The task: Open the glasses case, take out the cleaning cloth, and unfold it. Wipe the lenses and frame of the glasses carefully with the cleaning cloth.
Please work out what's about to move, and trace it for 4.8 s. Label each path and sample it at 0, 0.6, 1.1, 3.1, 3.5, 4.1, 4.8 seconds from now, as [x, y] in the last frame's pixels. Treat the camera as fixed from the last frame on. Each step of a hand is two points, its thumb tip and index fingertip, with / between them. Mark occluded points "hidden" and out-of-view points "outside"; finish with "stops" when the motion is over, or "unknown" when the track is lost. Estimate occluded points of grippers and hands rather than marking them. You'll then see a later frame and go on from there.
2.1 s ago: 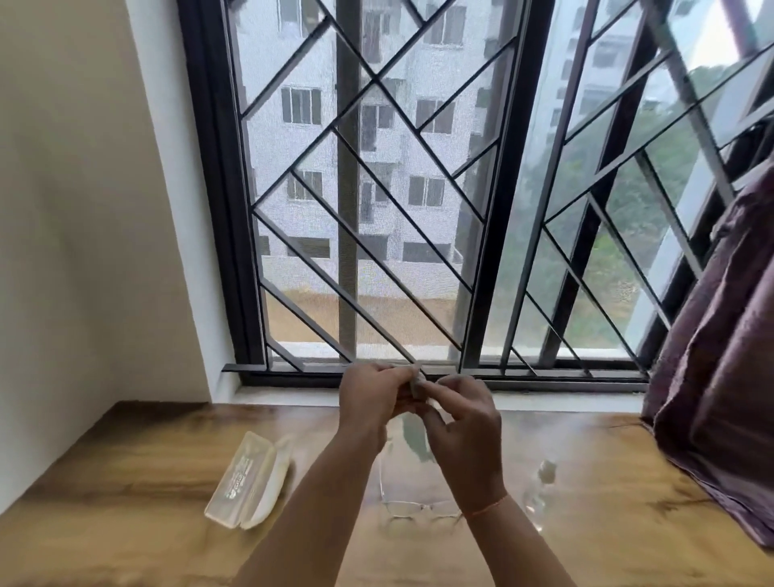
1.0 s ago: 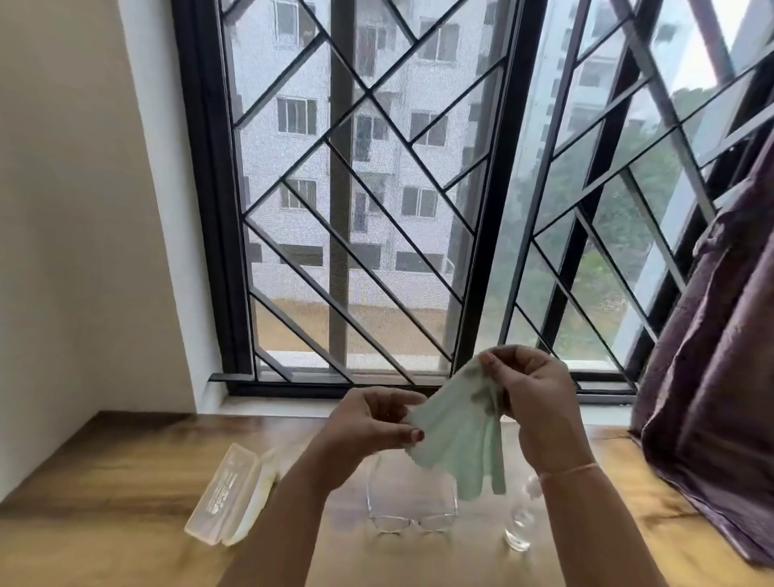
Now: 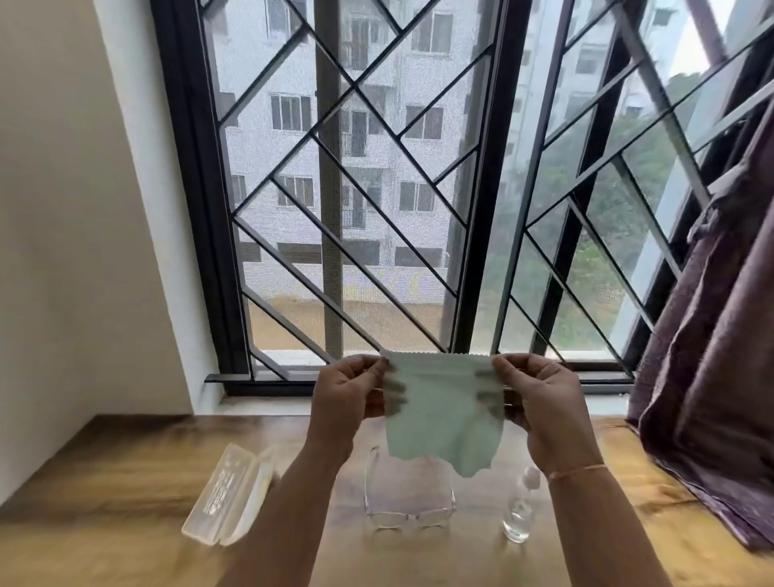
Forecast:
pale green cleaning cloth: [443, 409] [437, 406] [489, 424] [443, 518] [430, 482] [415, 457] [402, 432]
clear-framed eyeglasses: [411, 516] [411, 516] [411, 516] [419, 469] [426, 426] [457, 421] [448, 410]
left hand: [385, 364]/[396, 371] [375, 364]/[390, 373] [442, 327]/[454, 331] [379, 470]/[380, 470] [381, 442]/[385, 432] [392, 449]/[408, 436] [383, 418]/[396, 402]
right hand: [492, 359]/[490, 363] [485, 362]/[482, 367] [501, 407]/[489, 398] [448, 464]/[436, 477] [419, 450]/[418, 455] [413, 429]/[412, 431] [394, 437]/[390, 415]

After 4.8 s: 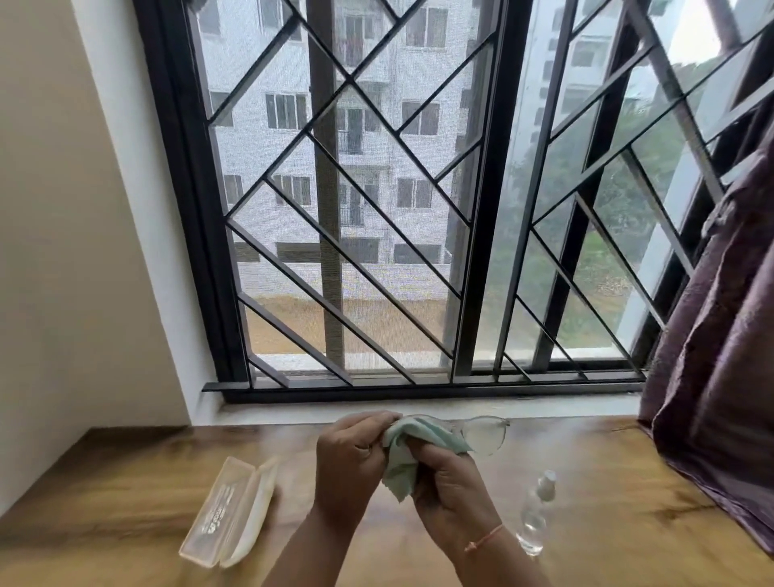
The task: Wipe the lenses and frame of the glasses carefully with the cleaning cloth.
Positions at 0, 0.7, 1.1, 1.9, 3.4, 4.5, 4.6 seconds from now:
pale green cleaning cloth: [409, 448] [409, 434] [410, 428] [404, 454] [400, 434] [410, 431] [411, 428]
clear-framed eyeglasses: [461, 430] [457, 418] [455, 405] [439, 411] [454, 419] [456, 418] [453, 411]
left hand: [389, 433]/[402, 415] [381, 419]/[398, 406] [378, 413]/[391, 400] [372, 420]/[383, 410] [384, 427]/[395, 413] [381, 428]/[394, 417] [377, 424]/[393, 413]
right hand: [401, 453]/[396, 430] [399, 448]/[391, 421] [412, 413]/[407, 403] [405, 449]/[409, 459] [393, 428]/[395, 419] [406, 412]/[408, 407] [418, 407]/[414, 401]

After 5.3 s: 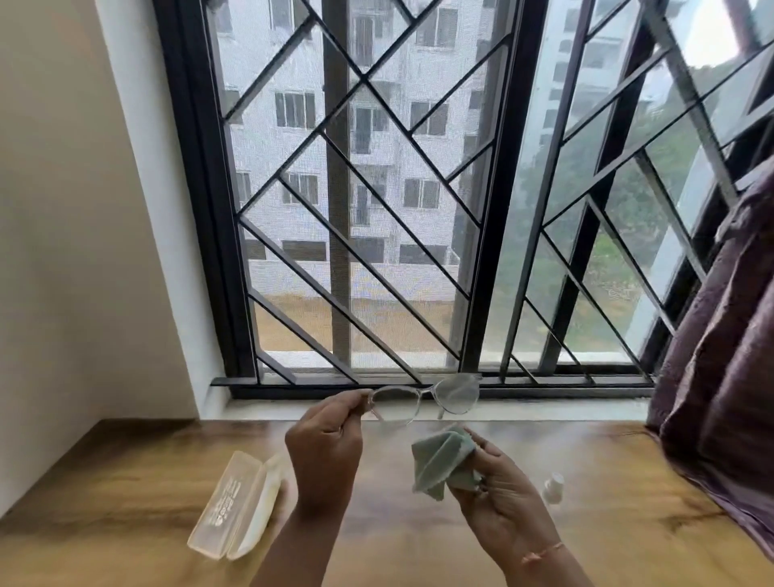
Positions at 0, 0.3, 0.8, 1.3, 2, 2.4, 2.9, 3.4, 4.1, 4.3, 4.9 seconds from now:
pale green cleaning cloth: [441, 460] [455, 445] [447, 434] [454, 418] [450, 449] [457, 419] [463, 435] [457, 430] [461, 446] [453, 455] [466, 436]
clear-framed eyeglasses: [426, 395] [427, 402] [418, 417] [413, 405] [427, 414] [421, 408] [427, 410] [423, 419] [424, 414] [427, 422] [418, 417]
left hand: [364, 403]/[368, 388] [364, 402]/[369, 387] [369, 408]/[376, 392] [363, 398]/[366, 383] [366, 402]/[372, 393] [367, 406]/[375, 394] [366, 404]/[372, 395] [376, 409]/[380, 400] [364, 407]/[369, 398] [371, 413]/[376, 403] [364, 410]/[371, 399]
right hand: [452, 445]/[446, 429] [461, 425]/[456, 411] [448, 412]/[453, 405] [464, 406]/[454, 405] [446, 439]/[450, 409] [464, 417]/[461, 376] [474, 402]/[477, 408] [461, 405]/[465, 399] [466, 447]/[465, 423] [452, 448]/[458, 414] [490, 402]/[467, 403]

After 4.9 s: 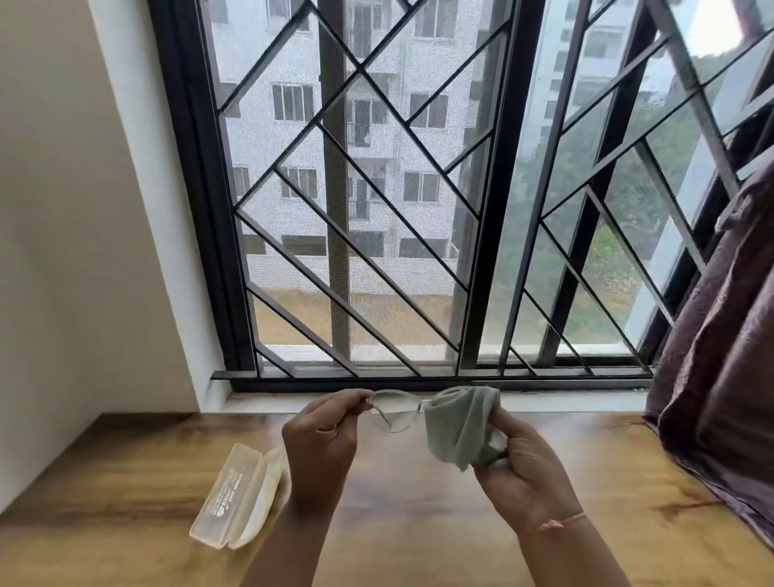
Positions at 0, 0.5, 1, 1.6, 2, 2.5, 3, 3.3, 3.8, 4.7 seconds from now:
pale green cleaning cloth: [463, 426] [474, 460] [505, 457] [494, 413] [493, 416] [498, 423] [458, 427] [446, 430] [505, 473] [406, 391]
clear-framed eyeglasses: [416, 408] [420, 412] [406, 406] [421, 405] [424, 409] [416, 412] [435, 427] [425, 427] [395, 403] [390, 391]
left hand: [362, 401]/[369, 390] [357, 403]/[365, 391] [343, 404]/[348, 391] [353, 401]/[360, 383] [359, 401]/[366, 385] [360, 413]/[368, 392] [441, 427]/[438, 413] [427, 424]/[420, 424] [352, 383]/[346, 364] [371, 383]/[369, 369]
right hand: [487, 392]/[465, 394] [472, 443]/[468, 423] [513, 447]/[497, 432] [491, 410]/[496, 381] [491, 414]/[499, 377] [490, 420]/[505, 372] [457, 441]/[456, 385] [442, 448]/[439, 397] [500, 492]/[494, 468] [402, 383]/[400, 378]

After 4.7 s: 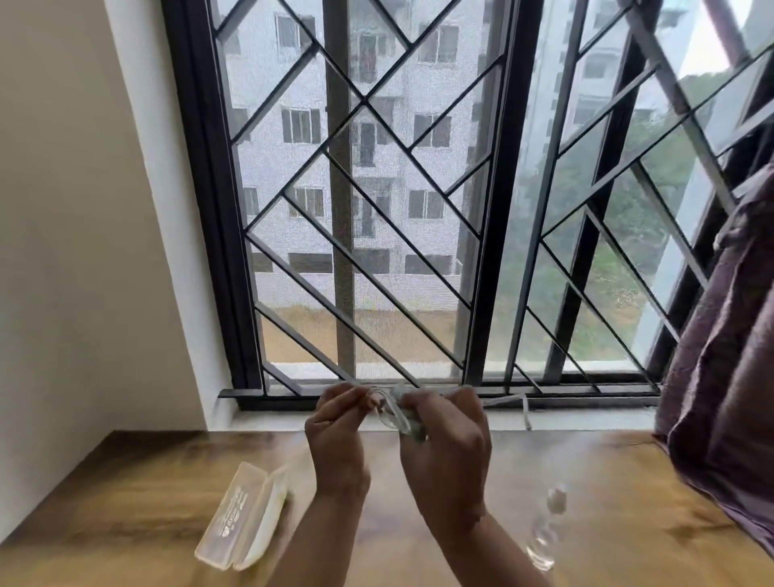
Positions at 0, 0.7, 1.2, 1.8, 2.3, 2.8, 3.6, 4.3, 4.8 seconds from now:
pale green cleaning cloth: [409, 409] [395, 375] [436, 404] [433, 390] [431, 415] [448, 401] [490, 422] [394, 402] [403, 406]
clear-framed eyeglasses: [393, 409] [406, 387] [405, 376] [407, 384] [406, 391] [402, 392] [413, 407] [388, 392] [401, 396]
left hand: [375, 401]/[372, 387] [382, 378]/[376, 368] [352, 377]/[351, 369] [353, 381]/[350, 373] [351, 380]/[345, 374] [348, 383]/[342, 376] [379, 396]/[377, 391] [382, 389]/[385, 392] [390, 388]/[392, 393]
right hand: [405, 401]/[402, 396] [392, 372]/[387, 365] [435, 394]/[434, 383] [439, 391]/[426, 375] [436, 415]/[424, 402] [458, 397]/[444, 382] [482, 410]/[504, 408] [400, 413]/[387, 396] [419, 394]/[412, 395]

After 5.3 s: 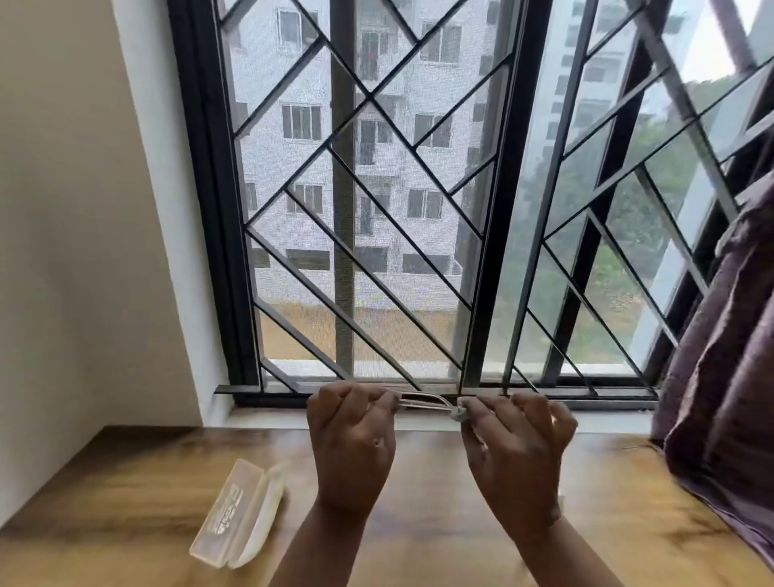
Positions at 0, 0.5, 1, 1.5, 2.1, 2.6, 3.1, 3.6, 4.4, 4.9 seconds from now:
pale green cleaning cloth: [460, 413] [486, 441] [489, 453] [489, 443] [462, 435] [454, 453] [464, 422] [470, 401] [471, 406] [473, 457]
clear-framed eyeglasses: [417, 401] [415, 407] [413, 406] [387, 424] [396, 443] [389, 462] [396, 467] [398, 485] [389, 530] [380, 487]
left hand: [387, 389]/[390, 393] [385, 390]/[386, 390] [375, 389]/[375, 389] [342, 406]/[330, 399] [351, 422]/[346, 418] [357, 436]/[359, 436] [363, 437]/[366, 438] [365, 453]/[369, 452] [372, 498]/[373, 498] [353, 488]/[361, 481]
right hand: [469, 405]/[468, 401] [481, 437]/[484, 433] [481, 453]/[486, 445] [479, 448]/[485, 433] [456, 444]/[454, 427] [455, 467]/[444, 455] [461, 434]/[459, 416] [467, 405]/[459, 394] [474, 407]/[452, 397] [467, 445]/[467, 429]

